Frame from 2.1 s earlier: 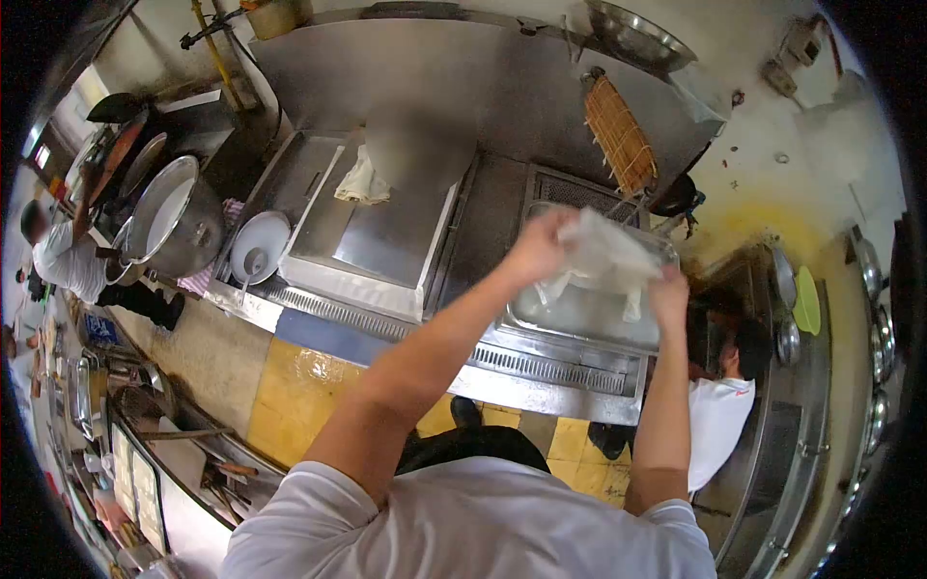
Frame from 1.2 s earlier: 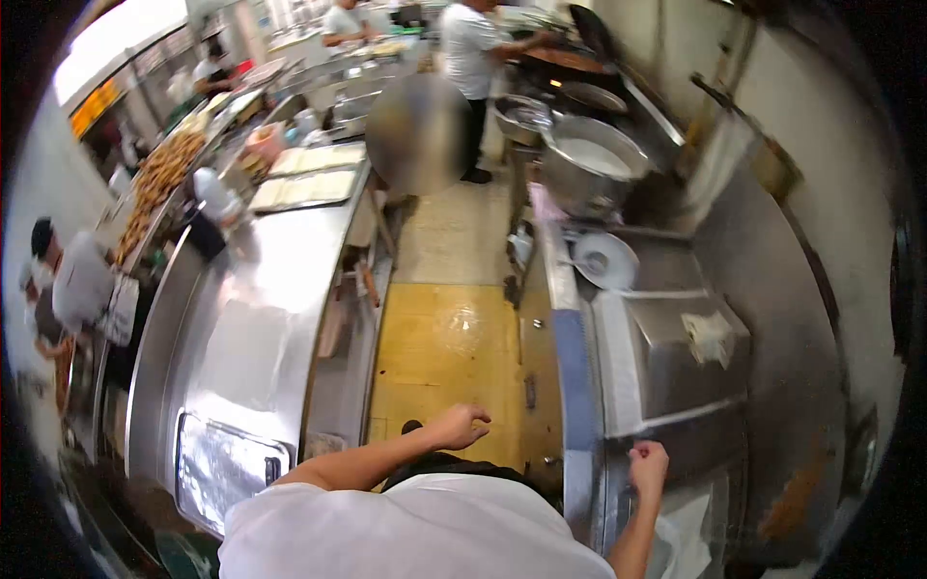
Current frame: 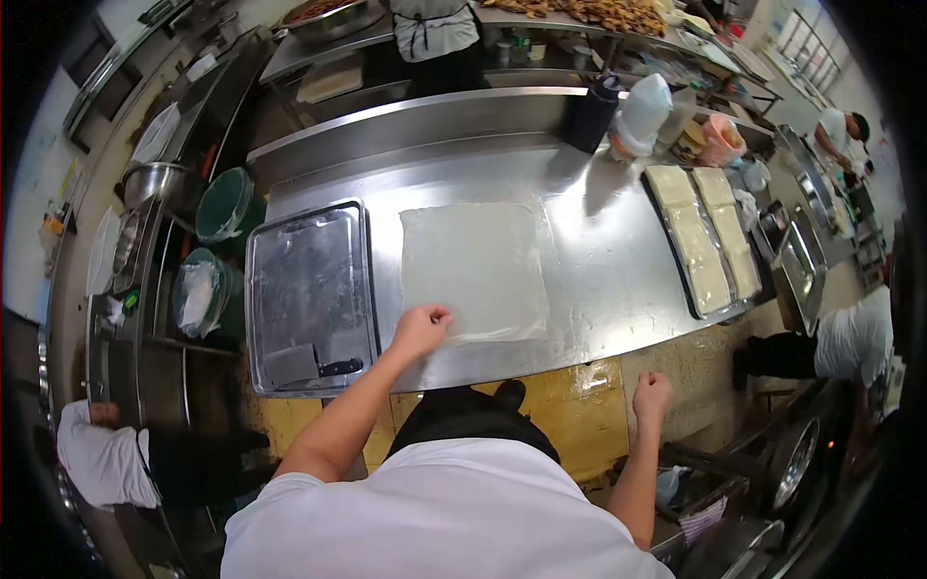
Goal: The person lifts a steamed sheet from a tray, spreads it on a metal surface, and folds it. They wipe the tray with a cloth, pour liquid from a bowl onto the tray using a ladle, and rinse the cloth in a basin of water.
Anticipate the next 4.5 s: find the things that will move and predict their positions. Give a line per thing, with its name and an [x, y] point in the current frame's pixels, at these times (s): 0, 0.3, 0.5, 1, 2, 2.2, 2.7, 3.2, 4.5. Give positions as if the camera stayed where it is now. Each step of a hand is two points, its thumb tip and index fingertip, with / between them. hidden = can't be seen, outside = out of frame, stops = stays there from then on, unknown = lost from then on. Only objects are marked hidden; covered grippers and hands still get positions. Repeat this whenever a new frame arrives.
left hand: [450, 318]/[446, 315] [413, 242]/[405, 244] [408, 211]/[398, 211] [408, 212]/[404, 209] [414, 210]/[406, 212] [411, 206]/[403, 208] [413, 212]/[405, 213] [401, 226]/[398, 225] [406, 248]/[406, 246]
right hand: [640, 375]/[645, 376] [640, 343]/[656, 331] [629, 326]/[645, 314] [605, 296]/[621, 282] [439, 198]/[435, 184] [451, 211]/[449, 215] [518, 207]/[516, 208] [527, 213]/[528, 215] [395, 278]/[407, 251]

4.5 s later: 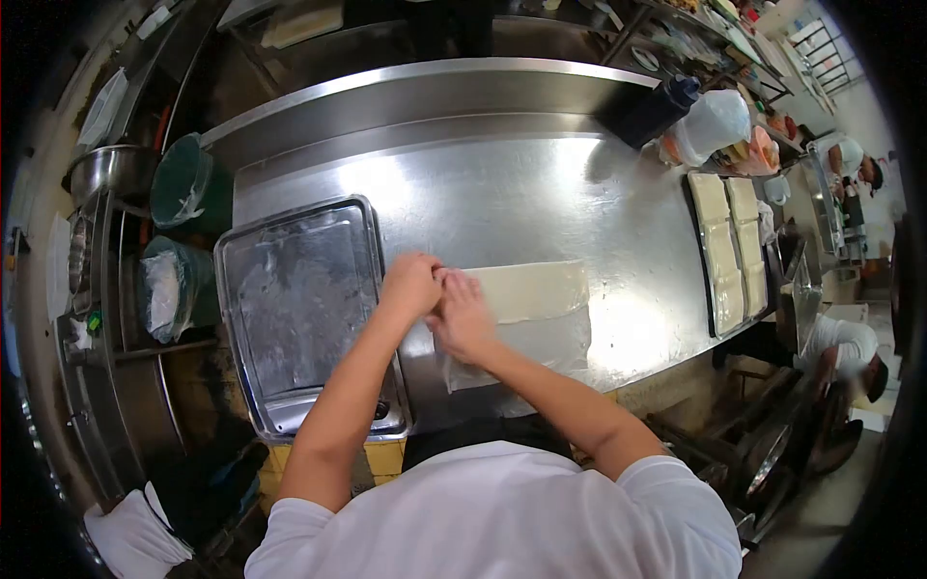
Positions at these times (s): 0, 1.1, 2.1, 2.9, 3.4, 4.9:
translucent steamed rice sheet: [517, 316] [511, 319] [527, 369] [520, 371] [516, 380] [361, 470]
left hand: [437, 275]/[434, 269] [454, 288]/[444, 281] [452, 396]/[450, 385] [421, 368]/[417, 357] [461, 377]/[451, 374] [308, 453]/[296, 445]
right hand: [427, 317]/[439, 280] [579, 276]/[573, 276] [611, 361]/[608, 353] [449, 358]/[449, 347] [497, 375]/[499, 364] [485, 414]/[486, 402]

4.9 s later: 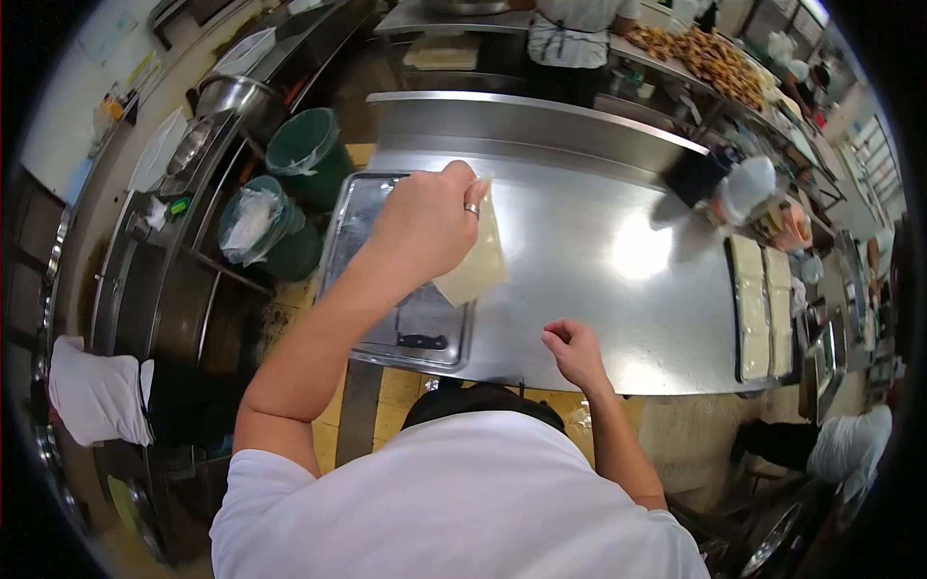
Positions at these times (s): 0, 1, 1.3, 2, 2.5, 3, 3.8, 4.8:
translucent steamed rice sheet: [477, 258] [411, 274] [418, 279] [426, 280] [412, 271] stops
left hand: [476, 187]/[460, 194] [420, 247]/[418, 246] [359, 245]/[351, 252] [369, 244]/[363, 249] [343, 234]/[342, 232] [340, 241]/[338, 235] [323, 261]/[317, 255] [453, 313]/[454, 296]
right hand: [546, 334]/[547, 330] [460, 251]/[445, 258] [462, 271]/[459, 267] [460, 270]/[457, 268] [443, 259]/[439, 253] [442, 257]/[441, 250] [448, 281]/[452, 286] [517, 377]/[521, 372]

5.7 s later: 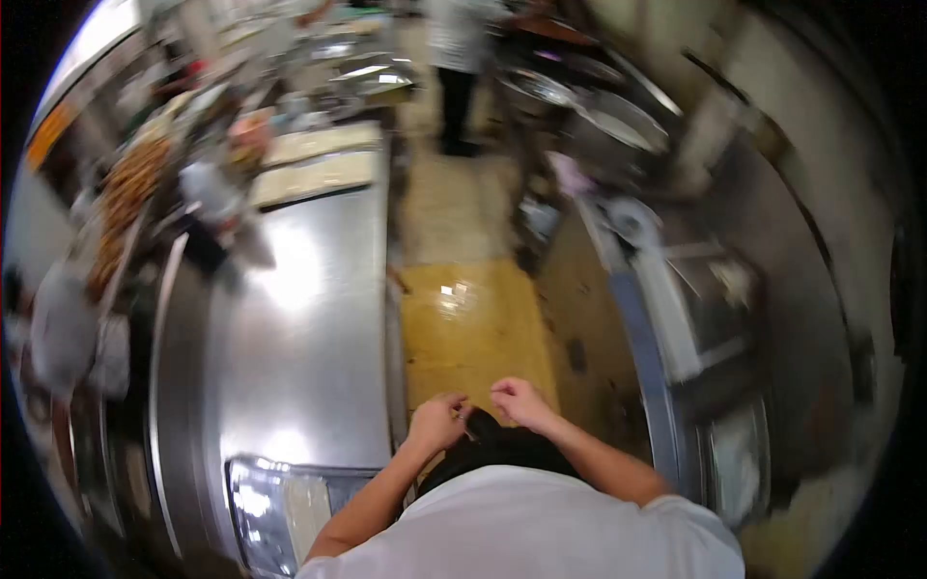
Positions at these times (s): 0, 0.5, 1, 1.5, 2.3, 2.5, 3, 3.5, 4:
thin white steaming cloth: [739, 466] [739, 466] [739, 466] [741, 479] [749, 464] [758, 441] [770, 424] [769, 429] [761, 439]
left hand: [469, 410]/[463, 399] [541, 438]/[540, 428] [669, 477]/[666, 469] [720, 482]/[728, 470] [787, 452]/[786, 451] [800, 405]/[802, 406] [813, 389]/[819, 388] [815, 390]/[823, 389] [801, 395]/[809, 396]
right hand: [491, 397]/[489, 394] [583, 438]/[584, 433] [729, 487]/[731, 483] [724, 500]/[723, 497] [781, 448]/[781, 443] [760, 464]/[757, 462] [760, 463]/[759, 457] [756, 482]/[758, 476] [756, 482]/[756, 477]

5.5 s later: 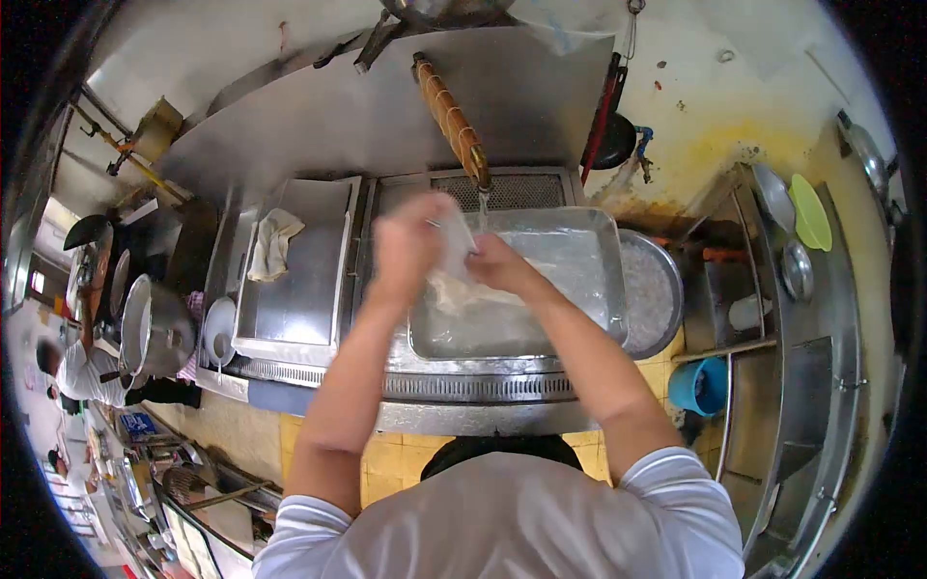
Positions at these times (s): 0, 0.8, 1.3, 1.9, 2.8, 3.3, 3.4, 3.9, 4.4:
thin white steaming cloth: [459, 272] [475, 294] [467, 296] [449, 274] [497, 285] [484, 280] [476, 285] [477, 283] [471, 292]
left hand: [425, 225]/[436, 203] [443, 251]/[458, 232] [418, 241]/[430, 222] [352, 219]/[357, 198] [481, 242]/[474, 226] [486, 217]/[484, 222] [472, 215]/[471, 216] [437, 214]/[433, 217] [461, 245]/[463, 237]
right hand: [467, 266]/[458, 262] [456, 248]/[443, 238] [462, 262]/[449, 249] [528, 262]/[525, 258] [523, 237]/[522, 237] [478, 220]/[472, 219] [469, 230]/[463, 228] [541, 257]/[535, 259] [476, 250]/[467, 245]

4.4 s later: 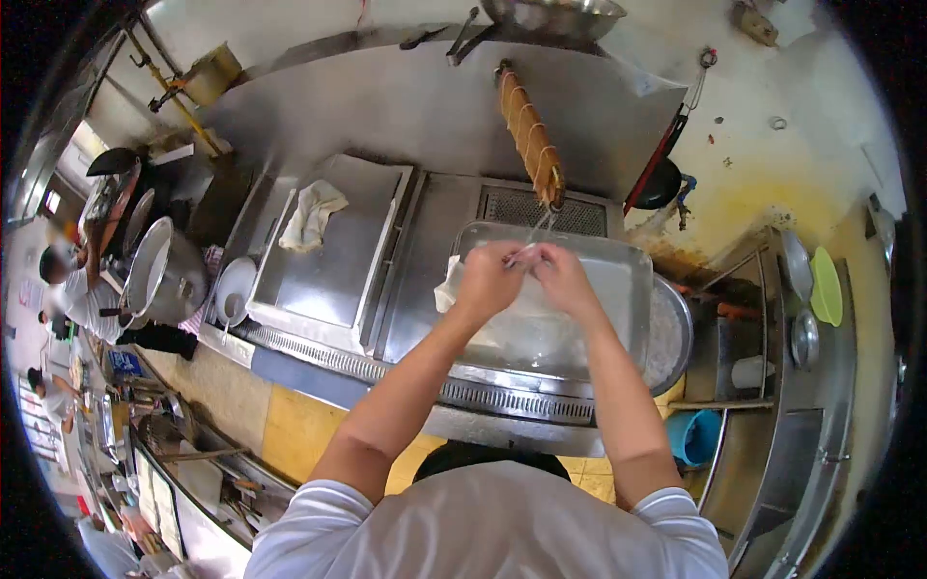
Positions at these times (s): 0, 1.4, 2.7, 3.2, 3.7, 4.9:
thin white steaming cloth: [520, 305] [506, 292] [502, 295] [515, 308] [510, 252] [513, 302]
left hand: [521, 258]/[524, 250] [492, 227]/[501, 217] [405, 251]/[399, 258] [544, 241]/[551, 226] [467, 135]/[469, 131] [500, 233]/[516, 217]
right hand: [532, 265]/[523, 259] [543, 261]/[538, 265] [607, 266]/[602, 270] [546, 240]/[537, 226] [586, 298]/[578, 290] [508, 264]/[503, 260]

